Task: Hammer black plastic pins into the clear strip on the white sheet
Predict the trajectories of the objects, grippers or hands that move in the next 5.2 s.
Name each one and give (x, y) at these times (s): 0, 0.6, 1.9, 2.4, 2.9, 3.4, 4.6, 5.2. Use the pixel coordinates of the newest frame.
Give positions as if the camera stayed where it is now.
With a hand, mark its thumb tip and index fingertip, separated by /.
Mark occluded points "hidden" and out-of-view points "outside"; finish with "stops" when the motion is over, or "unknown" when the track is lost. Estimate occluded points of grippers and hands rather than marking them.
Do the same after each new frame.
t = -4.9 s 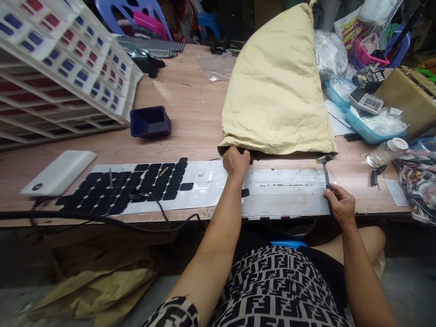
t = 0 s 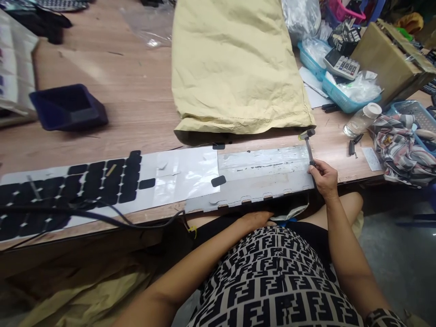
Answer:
small hammer with black grip: (311, 158) (311, 157) (300, 164) (290, 168) (321, 152) (319, 152) (320, 154) (295, 162)
black plastic piece: hidden hidden (277, 157) (273, 156) (290, 174) hidden hidden hidden
right hand: (311, 167)/(310, 162) (311, 166)/(311, 161) (303, 177)/(302, 170) (295, 181)/(293, 174) (319, 158)/(317, 157) (319, 160)/(317, 158) (319, 161)/(317, 158) (299, 173)/(296, 167)

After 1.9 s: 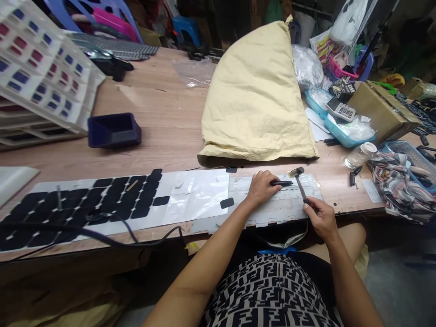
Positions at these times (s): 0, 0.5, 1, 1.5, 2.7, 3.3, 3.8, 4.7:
small hammer with black grip: (302, 192) (293, 195) (322, 181) (320, 181) (321, 183) (298, 189) (319, 179) (326, 180)
black plastic piece: (281, 183) (277, 182) (294, 201) hidden hidden hidden hidden hidden
left hand: (280, 186)/(279, 183) (281, 186)/(280, 183) (290, 203)/(291, 201) unknown
right hand: (306, 205)/(304, 198) (298, 208)/(296, 201) (320, 187)/(319, 185) (320, 189)/(318, 186) (320, 189)/(318, 186) (301, 200)/(299, 195) (318, 187)/(317, 184) (325, 185)/(323, 183)

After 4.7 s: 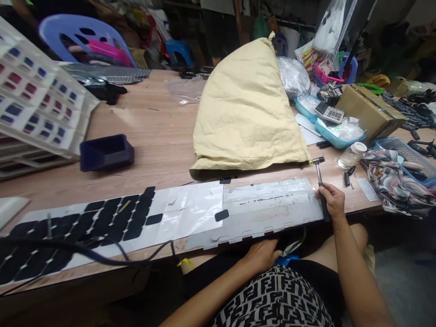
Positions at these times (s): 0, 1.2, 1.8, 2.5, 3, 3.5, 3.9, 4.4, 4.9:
small hammer with black grip: (320, 182) (320, 181) (300, 188) (299, 187) (315, 178) stops
black plastic piece: hidden (282, 182) (278, 180) (277, 180) (293, 229) hidden hidden hidden hidden
left hand: (282, 252)/(282, 245) (281, 184)/(281, 183) (279, 183)/(280, 180) (279, 183)/(280, 179) (289, 226)/(293, 225) unknown
right hand: (320, 187)/(318, 185) (320, 186)/(318, 185) (304, 199)/(302, 193) (302, 196)/(301, 191) (315, 185)/(314, 183) stops

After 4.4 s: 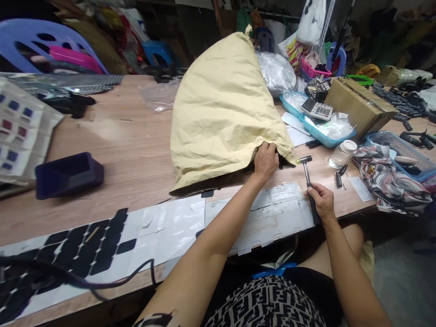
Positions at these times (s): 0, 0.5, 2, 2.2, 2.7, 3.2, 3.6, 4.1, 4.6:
small hammer with black grip: (308, 181) (308, 183) (280, 209) (280, 209) (307, 194) (304, 196) (303, 194) (303, 196) (288, 204)
black plastic piece: hidden (276, 170) (261, 197) (261, 197) (272, 207) hidden hidden hidden hidden
black plastic piece: hidden hidden (264, 177) (264, 177) (264, 177) (264, 177) (264, 177) (264, 174) (260, 195)
left hand: (276, 154)/(277, 150) (275, 174)/(276, 170) (266, 198)/(267, 194) (266, 198)/(267, 194) (271, 213)/(275, 210) (262, 253)/(264, 253) (264, 263)/(265, 259) (269, 176)/(264, 175) (261, 199)/(260, 195)
right hand: (309, 188)/(306, 187) (307, 188)/(305, 187) (287, 222)/(282, 213) (287, 220)/(283, 213) (307, 199)/(305, 200) (305, 204)/(302, 201) (305, 204)/(302, 201) (305, 205)/(301, 201) (292, 213)/(290, 208)

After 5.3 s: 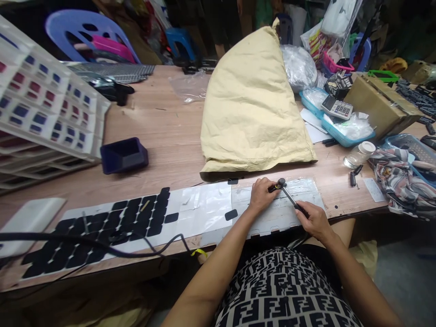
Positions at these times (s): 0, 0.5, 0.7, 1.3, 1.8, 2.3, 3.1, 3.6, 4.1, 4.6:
small hammer with black grip: (292, 200) (318, 189) (314, 189) (313, 190) (313, 189) (314, 189) (313, 189) (302, 191) (294, 193) (311, 186)
black plastic piece: (275, 187) (294, 232) hidden hidden hidden hidden hidden hidden hidden hidden
left hand: (279, 189)/(279, 186) (290, 232)/(293, 229) (287, 247)/(283, 245) (270, 181)/(270, 181) (259, 159)/(262, 152) (277, 157)/(272, 153) (269, 184)/(272, 181) (279, 185)/(277, 183) stops
right hand: (299, 210)/(294, 203) (317, 197)/(315, 192) (314, 199)/(313, 193) (314, 200)/(313, 194) (314, 199)/(313, 194) (314, 199)/(313, 194) (314, 199)/(313, 194) (306, 203)/(303, 197) (299, 204)/(294, 198) (313, 196)/(311, 191)

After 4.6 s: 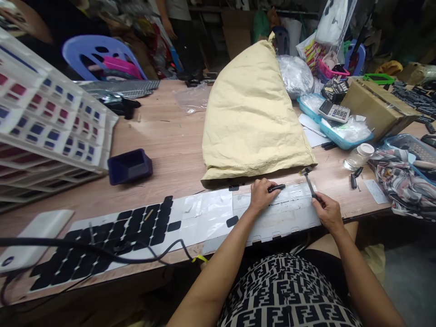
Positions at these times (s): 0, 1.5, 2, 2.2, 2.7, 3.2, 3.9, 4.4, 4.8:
small hammer with black grip: (311, 189) (314, 188) (315, 189) (313, 190) (294, 200) (291, 202) (310, 190) stops
left hand: (278, 189)/(277, 186) (265, 165)/(264, 160) (274, 189)/(274, 185) (277, 194)/(278, 189) (278, 193)/(279, 189) (278, 193)/(278, 190) (286, 246)/(290, 241) (289, 233)/(289, 233) (272, 168)/(274, 160)
right hand: (313, 199)/(311, 195) (316, 199)/(313, 195) (316, 199)/(313, 195) (315, 201)/(313, 196) (301, 210)/(297, 205) (297, 211)/(293, 207) (311, 200)/(310, 195) stops

